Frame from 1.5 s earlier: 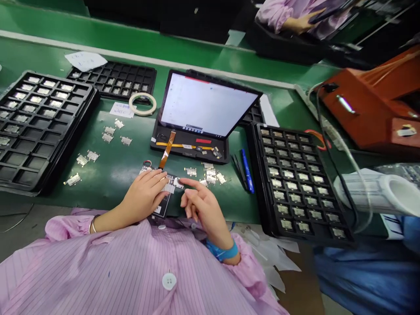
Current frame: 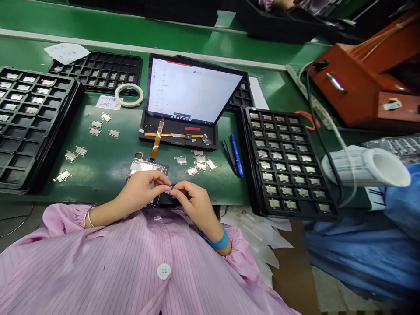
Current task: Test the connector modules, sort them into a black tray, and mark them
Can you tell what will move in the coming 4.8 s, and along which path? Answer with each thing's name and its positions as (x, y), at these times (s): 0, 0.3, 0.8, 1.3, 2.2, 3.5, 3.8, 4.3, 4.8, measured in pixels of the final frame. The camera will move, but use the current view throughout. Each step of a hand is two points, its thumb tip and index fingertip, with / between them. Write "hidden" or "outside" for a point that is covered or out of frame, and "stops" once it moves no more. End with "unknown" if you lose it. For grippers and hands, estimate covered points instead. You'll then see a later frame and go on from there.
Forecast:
silver connector module: (170, 189) (173, 188) (170, 189) (163, 179) (216, 173) stops
silver connector module: (70, 156) (70, 156) (70, 156) (70, 156) (85, 151) (155, 186) (157, 189) (157, 191) (156, 187)
small black flex connector: hidden hidden hidden (178, 184) (227, 176) (167, 193) (168, 195) (168, 196) (172, 192)
left hand: (169, 186)/(170, 187) (172, 185)/(173, 187) (169, 183)/(171, 184) (162, 176)/(165, 174) (95, 148)/(95, 142) (161, 194)/(164, 177) (163, 201)/(163, 182) (163, 203)/(161, 186) (163, 196)/(158, 184)
right hand: (173, 189)/(174, 195) (178, 188)/(179, 196) (174, 188)/(175, 196) (180, 186)/(182, 194) (225, 176)/(227, 177) (168, 192)/(175, 199) (168, 197)/(176, 204) (169, 198)/(177, 204) (172, 189)/(178, 197)

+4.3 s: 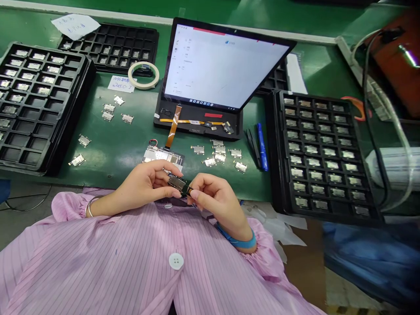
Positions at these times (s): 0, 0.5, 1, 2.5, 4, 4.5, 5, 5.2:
silver connector module: (176, 182) (175, 178) (175, 185) (176, 188) (187, 161) (190, 162) (188, 164) (187, 164)
left hand: (181, 195)/(179, 177) (182, 188)/(175, 175) (182, 181)/(170, 188) (182, 188)/(171, 192) (170, 168)/(180, 163) (184, 167)/(190, 160) stops
right hand: (187, 191)/(196, 198) (191, 181)/(197, 190) (183, 189)/(191, 195) (175, 189)/(183, 196) (191, 161)/(192, 159) (196, 162)/(192, 156) (191, 162)/(193, 154) (191, 162)/(192, 154)

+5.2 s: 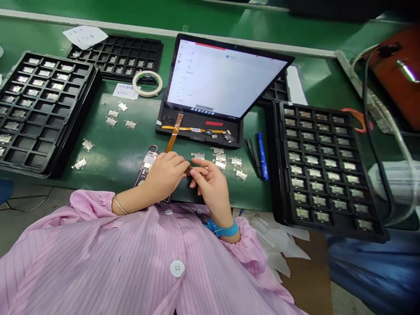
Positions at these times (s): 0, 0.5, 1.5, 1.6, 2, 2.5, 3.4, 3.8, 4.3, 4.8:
silver connector module: (188, 171) (186, 169) (186, 167) (186, 166) (186, 167) (186, 171) (191, 186) (187, 158) stops
silver connector module: (130, 124) (130, 124) (130, 124) (130, 124) (130, 124) (130, 124) (130, 124) (130, 124) (132, 130) (173, 175)
small black flex connector: hidden hidden hidden hidden hidden hidden hidden (218, 175) (201, 179) (188, 178)
left hand: (187, 173)/(188, 167) (176, 179)/(178, 167) (177, 179)/(178, 168) (177, 179)/(178, 167) (176, 179)/(179, 168) (177, 179)/(178, 168) (188, 184)/(189, 188) (180, 158)/(188, 158) (131, 130)/(131, 130) (166, 172)/(162, 172)
right hand: (191, 169)/(193, 162) (195, 171)/(193, 166) (195, 174)/(181, 168) (195, 174)/(181, 167) (195, 173)/(181, 167) (193, 174)/(188, 164) (194, 187)/(194, 194) (222, 178)/(220, 183) (205, 182)/(203, 182) (195, 179)/(195, 177)

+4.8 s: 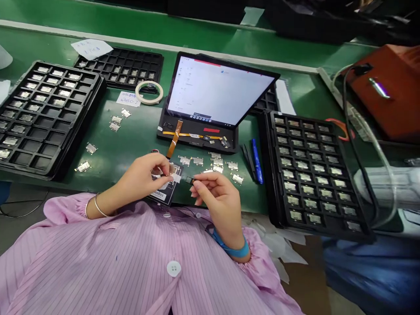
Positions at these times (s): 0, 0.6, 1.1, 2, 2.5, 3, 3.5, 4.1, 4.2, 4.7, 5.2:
silver connector module: (175, 178) (177, 186) (178, 186) (178, 186) (181, 186) (186, 172) stops
left hand: (168, 174)/(164, 174) (178, 191)/(184, 181) (178, 190)/(186, 181) (177, 192)/(186, 184) (179, 192)/(186, 178) (171, 179)/(176, 170) (172, 178)/(176, 170) (172, 178)/(175, 169) (172, 178)/(176, 169) stops
right hand: (195, 181)/(195, 180) (192, 185)/(190, 183) (195, 184)/(192, 183) (191, 189)/(189, 189) (187, 184)/(188, 178) (191, 172)/(190, 170) stops

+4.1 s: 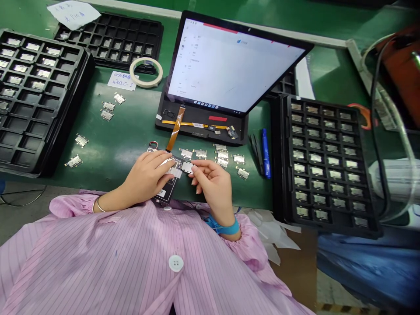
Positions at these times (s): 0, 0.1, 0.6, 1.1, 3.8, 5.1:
left hand: (171, 173)/(175, 163) (171, 173)/(176, 163) (170, 174)/(178, 167) (171, 174)/(177, 166) (149, 184)/(165, 171) (166, 180)/(176, 172)
right hand: (192, 166)/(192, 163) (192, 167)/(191, 163) (194, 167)/(193, 164) (192, 167)/(192, 164) (197, 177)/(193, 173) (197, 169)/(192, 169)

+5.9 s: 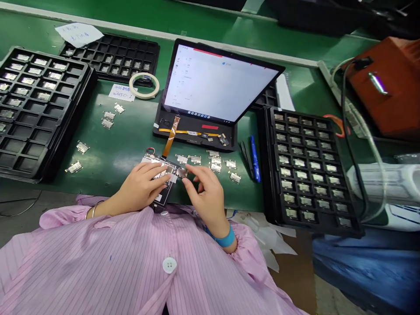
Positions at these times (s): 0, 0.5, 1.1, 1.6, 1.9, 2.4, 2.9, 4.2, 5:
silver connector module: (182, 172) (185, 182) (189, 176) stops
silver connector module: (74, 167) (74, 167) (74, 167) (71, 165) (83, 166) hidden hidden (124, 192) (178, 179)
small black flex connector: hidden hidden (213, 180) (206, 182) (192, 183) (183, 186) (183, 186) (180, 189) (190, 183)
left hand: (162, 184)/(172, 177) (182, 182)/(185, 181) (186, 178)/(193, 180) (79, 166)/(73, 159) (92, 166)/(85, 168) (115, 167)/(116, 169) (129, 202)/(129, 196) (126, 187)/(135, 187) (181, 182)/(182, 178)
right hand: (184, 178)/(183, 167) (185, 187)/(186, 180) (220, 184)/(217, 187) (208, 186)/(208, 185) (195, 186)/(195, 185) (184, 188)/(185, 192) (183, 188)/(185, 190) (181, 189)/(182, 192) (192, 183)/(195, 191)

